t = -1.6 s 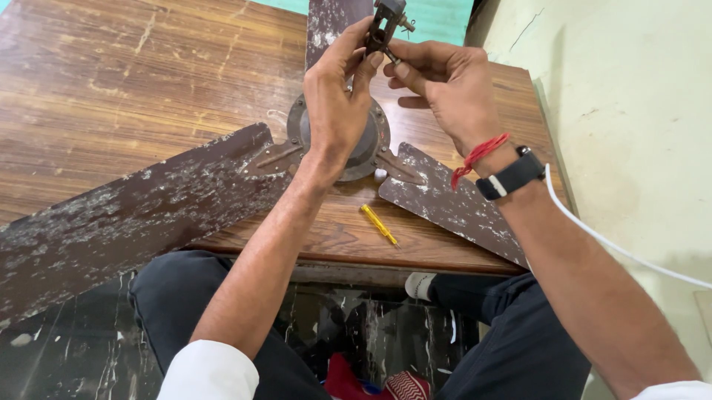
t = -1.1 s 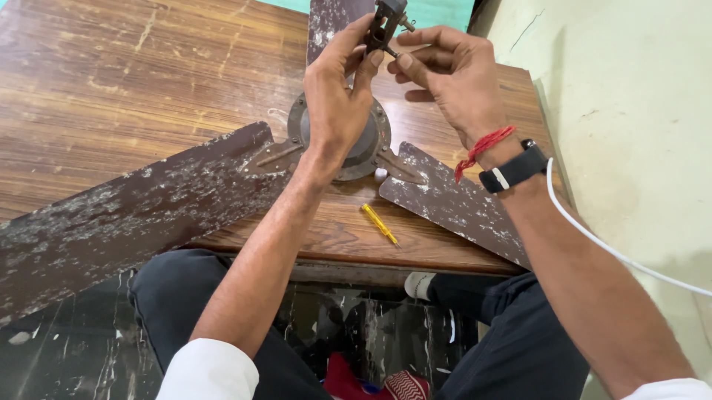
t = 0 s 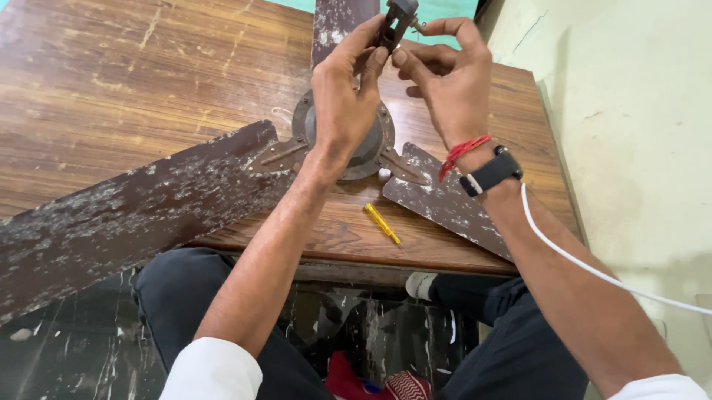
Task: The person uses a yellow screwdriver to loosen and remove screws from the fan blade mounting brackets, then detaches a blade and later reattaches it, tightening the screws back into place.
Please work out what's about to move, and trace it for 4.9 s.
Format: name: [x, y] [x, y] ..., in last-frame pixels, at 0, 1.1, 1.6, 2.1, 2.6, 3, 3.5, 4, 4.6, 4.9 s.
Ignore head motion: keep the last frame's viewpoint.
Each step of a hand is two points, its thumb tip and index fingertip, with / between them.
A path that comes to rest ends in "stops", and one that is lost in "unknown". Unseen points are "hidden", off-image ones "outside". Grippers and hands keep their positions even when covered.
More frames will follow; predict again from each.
metal bolt: [397, 49] [380, 35] stops
left hand: [380, 54]/[379, 14] [378, 44]/[377, 29] [381, 48]/[370, 11] [379, 48]/[371, 12] stops
right hand: [397, 55]/[415, 38] [396, 57]/[408, 55] [395, 57]/[408, 55] [396, 57]/[407, 53] [399, 57]/[409, 55] [397, 58]/[407, 50] stops

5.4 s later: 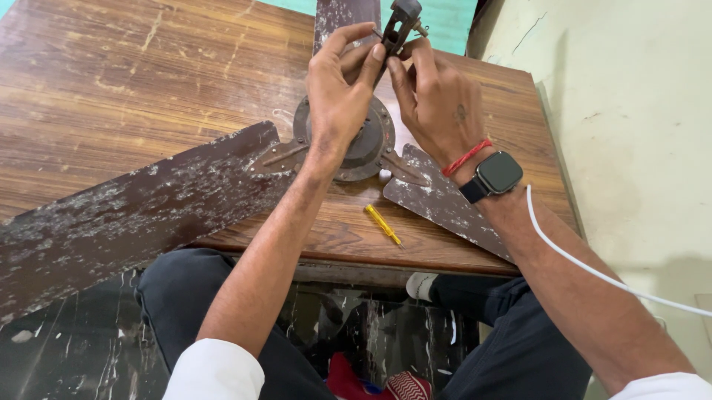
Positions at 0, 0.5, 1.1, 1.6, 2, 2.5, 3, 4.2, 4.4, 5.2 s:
dark metal shackle clamp: [402, 22] [402, 25] [411, 9] [410, 11] [413, 12] [412, 20] [410, 28] [415, 24] [414, 23] [414, 15]
metal bolt: [379, 36] [396, 54] [405, 43] [413, 42] [418, 40] [420, 46] [412, 46] [416, 48] [416, 46] [414, 43]
left hand: [378, 50]/[372, 27] [380, 55]/[376, 36] [390, 46]/[387, 26] [392, 45]/[392, 27] [392, 51]/[392, 32] [397, 49]/[395, 31] stops
right hand: [390, 61]/[404, 51] [404, 169]/[417, 134] [401, 125]/[410, 97] [403, 64]/[419, 41] [415, 50]/[422, 42] [405, 75]/[424, 50] [371, 199]/[372, 181] [448, 302]/[441, 301] [447, 296]/[439, 294] [450, 319]/[441, 316]

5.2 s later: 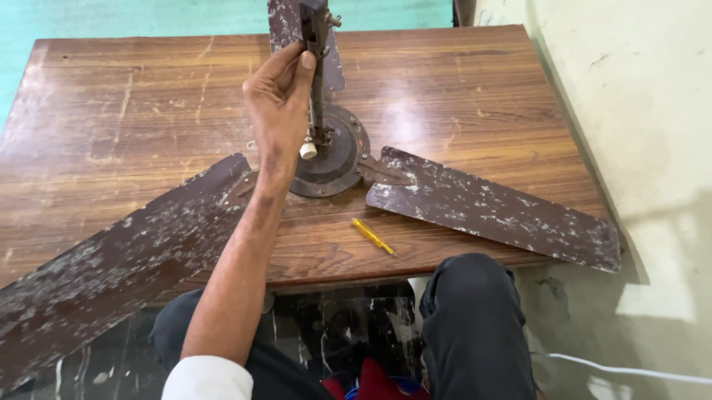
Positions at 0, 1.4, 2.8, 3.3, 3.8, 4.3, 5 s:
white charger with cable: hidden [615, 312] outside outside hidden hidden hidden
left hand: [309, 61]/[305, 45] [277, 75]/[281, 79] [305, 62]/[310, 54] [308, 49]/[306, 33] [315, 60]/[311, 44] [317, 60]/[315, 45] [316, 60]/[310, 41]
right hand: [472, 310]/[463, 307] [636, 323]/[601, 316] outside [666, 351]/[633, 340] [463, 374]/[459, 363] [335, 269]/[326, 254] [344, 41]/[342, 34]

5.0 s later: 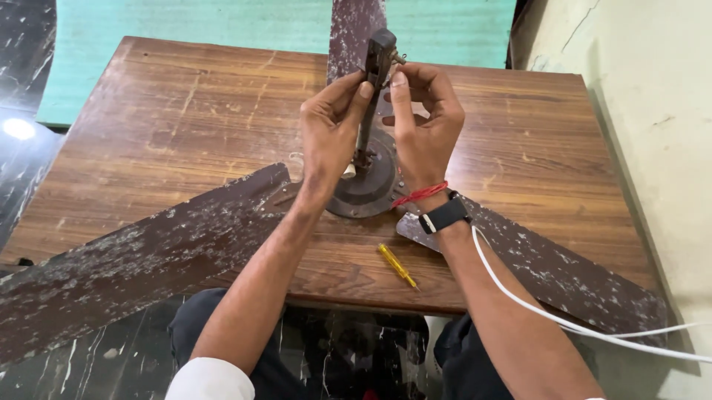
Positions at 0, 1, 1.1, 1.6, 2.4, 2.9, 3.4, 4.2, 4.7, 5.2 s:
right hand: [398, 78]/[397, 71] [386, 88]/[391, 76] [387, 88]/[393, 76] [387, 91]/[391, 80] stops

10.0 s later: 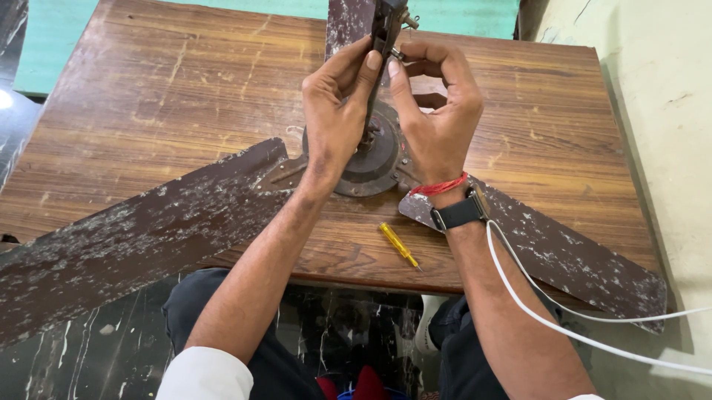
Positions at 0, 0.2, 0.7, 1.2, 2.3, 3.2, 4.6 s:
metal bolt: [397, 54] [396, 52] [397, 55] [397, 53] [398, 55] [404, 60] [380, 76]
left hand: [375, 61]/[373, 38] [375, 62]/[374, 37] [375, 63]/[374, 38] [375, 62]/[373, 39] [374, 62]/[373, 38] [373, 61]/[371, 38] [376, 49]/[362, 14]
right hand: [393, 65]/[405, 50] [395, 62]/[406, 51] [396, 65]/[407, 52] [396, 67]/[409, 51] [398, 66]/[411, 52] [418, 70]/[420, 65] [369, 83]/[375, 56]

